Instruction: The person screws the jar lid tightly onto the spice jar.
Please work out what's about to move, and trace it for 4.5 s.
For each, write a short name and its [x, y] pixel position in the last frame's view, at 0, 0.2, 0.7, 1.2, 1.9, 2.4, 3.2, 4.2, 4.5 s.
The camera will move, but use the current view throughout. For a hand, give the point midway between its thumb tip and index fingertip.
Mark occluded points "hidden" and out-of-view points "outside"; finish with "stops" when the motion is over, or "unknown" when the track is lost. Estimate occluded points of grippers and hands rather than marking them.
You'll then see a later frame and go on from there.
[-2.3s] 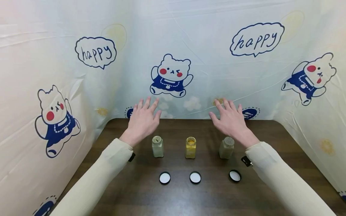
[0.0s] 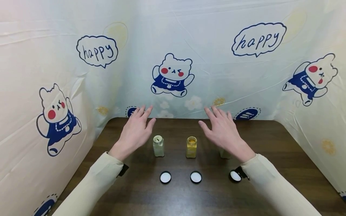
left hand: [148, 113] [147, 114] [145, 119] [145, 126] [147, 136] [148, 141] [150, 147] [152, 150] [152, 150]
right hand: [197, 115] [196, 117] [192, 122] [188, 127] [179, 138] [174, 146] [166, 159] [160, 175] [160, 177]

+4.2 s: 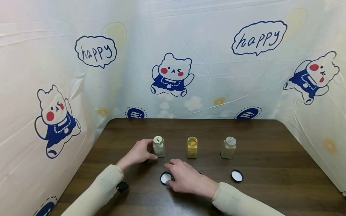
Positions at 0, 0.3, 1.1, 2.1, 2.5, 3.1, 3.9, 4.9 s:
black jar lid with white liner: [166, 178] [166, 178] [166, 178] [166, 178] [166, 178] [168, 179] [171, 173] [169, 158]
right hand: [161, 176] [160, 178] [161, 179] [161, 181] [162, 183] [163, 183] [166, 176] [162, 160]

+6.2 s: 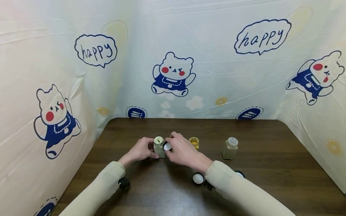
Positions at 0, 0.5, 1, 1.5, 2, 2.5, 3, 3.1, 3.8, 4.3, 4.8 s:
black jar lid with white liner: [168, 146] [167, 145] [167, 145] [166, 143] [166, 142] [164, 141] [162, 139] [161, 139] [159, 139] stops
right hand: [160, 145] [160, 145] [160, 142] [159, 140] [157, 139] [155, 138] [153, 138] [153, 137] [150, 138] [149, 141] [149, 141]

